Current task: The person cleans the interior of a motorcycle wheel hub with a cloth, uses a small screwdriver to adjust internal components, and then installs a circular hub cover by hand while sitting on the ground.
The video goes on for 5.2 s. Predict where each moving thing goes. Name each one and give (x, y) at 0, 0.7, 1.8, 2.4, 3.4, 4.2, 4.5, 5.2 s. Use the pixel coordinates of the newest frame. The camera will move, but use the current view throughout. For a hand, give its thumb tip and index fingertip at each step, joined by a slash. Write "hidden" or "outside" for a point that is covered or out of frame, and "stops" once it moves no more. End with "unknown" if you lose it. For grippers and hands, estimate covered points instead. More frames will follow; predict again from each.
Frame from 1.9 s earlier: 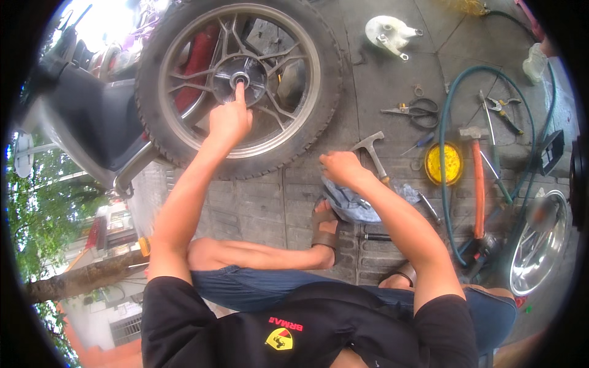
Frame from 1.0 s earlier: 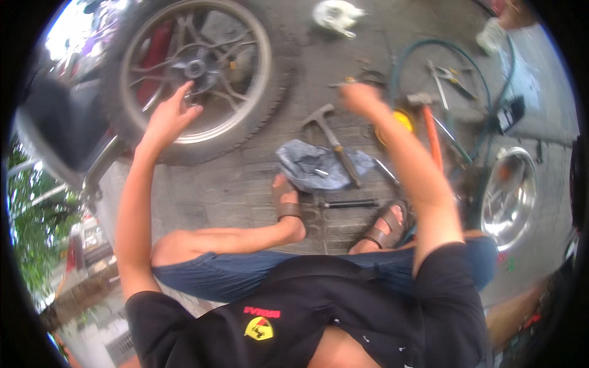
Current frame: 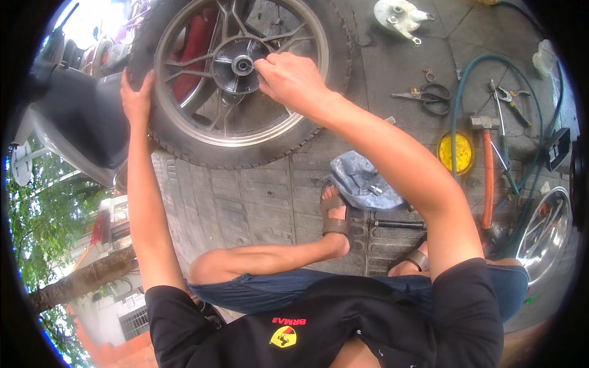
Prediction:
motorcycle wheel with black tire: (241, 66) (244, 65) (249, 63) (239, 66) (249, 66) (249, 65) (247, 65) (252, 62)
right hand: (264, 78)/(268, 73) (262, 78)/(263, 75) (261, 77)/(268, 68) (256, 80)/(262, 69) (261, 81)/(267, 71) (282, 89)/(268, 66) (281, 84)/(258, 60) (271, 90)/(254, 61)

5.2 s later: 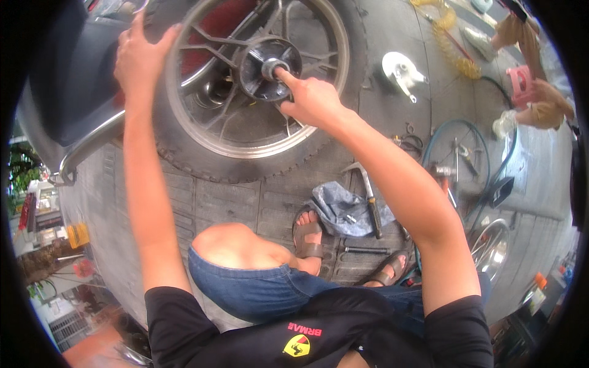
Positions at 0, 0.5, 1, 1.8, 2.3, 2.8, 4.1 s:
motorcycle wheel with black tire: (265, 68) (255, 64) (249, 63) (261, 67) (261, 71) (264, 66) (251, 62)
left hand: (178, 25)/(142, 9) (169, 24)/(133, 8) (165, 24)/(131, 9) (176, 26)/(136, 12) (178, 26)/(141, 11) (173, 24)/(137, 10) (165, 26)/(129, 12)
right hand: (289, 105)/(280, 69) (277, 101)/(275, 73) (276, 97)/(270, 71) (285, 96)/(276, 69) (290, 108)/(281, 68) (286, 110)/(277, 71) (277, 101)/(271, 72)

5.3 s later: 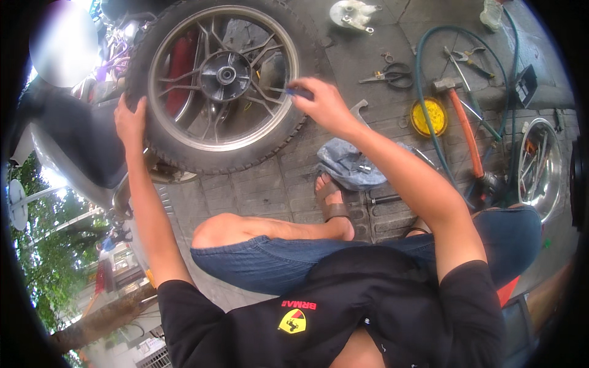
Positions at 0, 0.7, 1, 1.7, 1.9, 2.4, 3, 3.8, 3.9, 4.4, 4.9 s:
small blue-handled screwdriver: (291, 91) (239, 77) (239, 80) (240, 83) (238, 87) (238, 82) (238, 78) (251, 74) (264, 79) (344, 115) (322, 132)
left hand: (144, 98)/(125, 92) (220, 79)/(201, 64) (220, 80)/(202, 66) (222, 76)/(205, 64) (221, 79)/(211, 70) (224, 79)/(216, 72) (229, 76)/(220, 70) (230, 73)/(222, 68) (230, 74)/(220, 70) (244, 94)/(234, 75) (239, 90)/(228, 72)
right hand: (295, 98)/(291, 85) (245, 89)/(240, 76) (242, 87)/(240, 74) (244, 93)/(245, 79) (242, 96)/(243, 82) (251, 91)/(249, 81) (254, 87)/(248, 78) (260, 82)/(252, 67) (272, 86)/(265, 71) (348, 120)/(344, 108) (328, 138)/(323, 127)

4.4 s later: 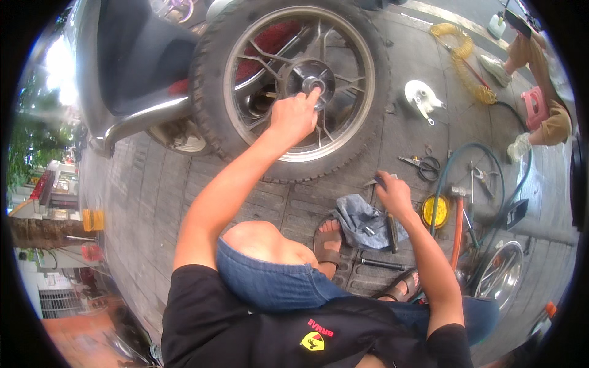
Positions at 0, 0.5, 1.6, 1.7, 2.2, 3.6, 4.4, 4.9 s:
small blue-handled screwdriver: (378, 180) (356, 186) (360, 173) (361, 164) (325, 97) (324, 90) (329, 95) (339, 100)
left hand: (312, 113)/(314, 90) (308, 106)/(306, 82) (309, 109)/(303, 88) (300, 102)/(296, 91) (296, 94)/(298, 73) (292, 96)/(298, 75) (297, 89)/(299, 71) (210, 21)/(214, 26)
right hand: (380, 186)/(380, 173) (358, 192)/(356, 181) (358, 181)/(356, 169) (359, 171)/(357, 156) (314, 110)/(317, 101) (312, 98)/(316, 90) (326, 99)/(329, 89) (341, 106)/(343, 94)

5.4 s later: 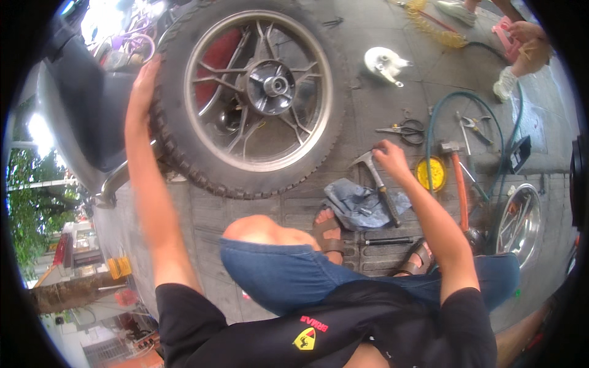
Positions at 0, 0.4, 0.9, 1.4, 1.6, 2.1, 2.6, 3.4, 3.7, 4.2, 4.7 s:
motorcycle wheel with black tire: (260, 90) (272, 87) (287, 82) (300, 75) (290, 78) (251, 108) (287, 71) (323, 49) (355, 46) (388, 50) (325, 63)
small blue-handled screwdriver: (378, 150) (376, 159) (396, 166) stops
left hand: (156, 56)/(160, 59) (169, 47)/(160, 43) (208, 17)/(181, 3) outside (209, 14)/(185, 1) (151, 121)/(135, 94) outside (221, 7)/outside outside outside (219, 4)/(194, 0)
right hand: (374, 151)/(377, 147) (379, 166)/(382, 160) (375, 126)/(376, 116) (405, 144)/(407, 139) (402, 140)/(402, 133) outside outside outside outside (413, 10)/outside (351, 90)/(349, 73)

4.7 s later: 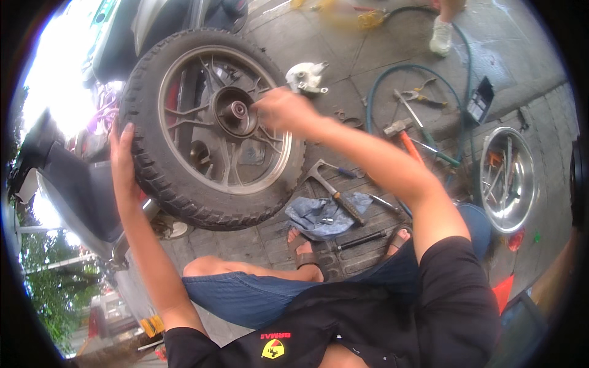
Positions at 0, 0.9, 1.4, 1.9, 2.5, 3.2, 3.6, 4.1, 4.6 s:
steel pick hammer with dark grip: (333, 191) (333, 191) (348, 184) (341, 154) (270, 130) (270, 125) (269, 111) (269, 117) (338, 174)
left hand: (130, 122)/(121, 114) (126, 128)/(120, 126) (137, 112)/(120, 106) (136, 116)/(120, 117) (135, 119)/(124, 116) (135, 121)/(122, 119) stops
right hand: (268, 122)/(262, 108) (311, 168)/(319, 164) (349, 185)/(351, 177) (341, 161)/(346, 162) (270, 143)/(277, 145) (270, 141)/(276, 141) (269, 130)/(277, 130) (270, 132)/(277, 133) (333, 161)/(339, 150)

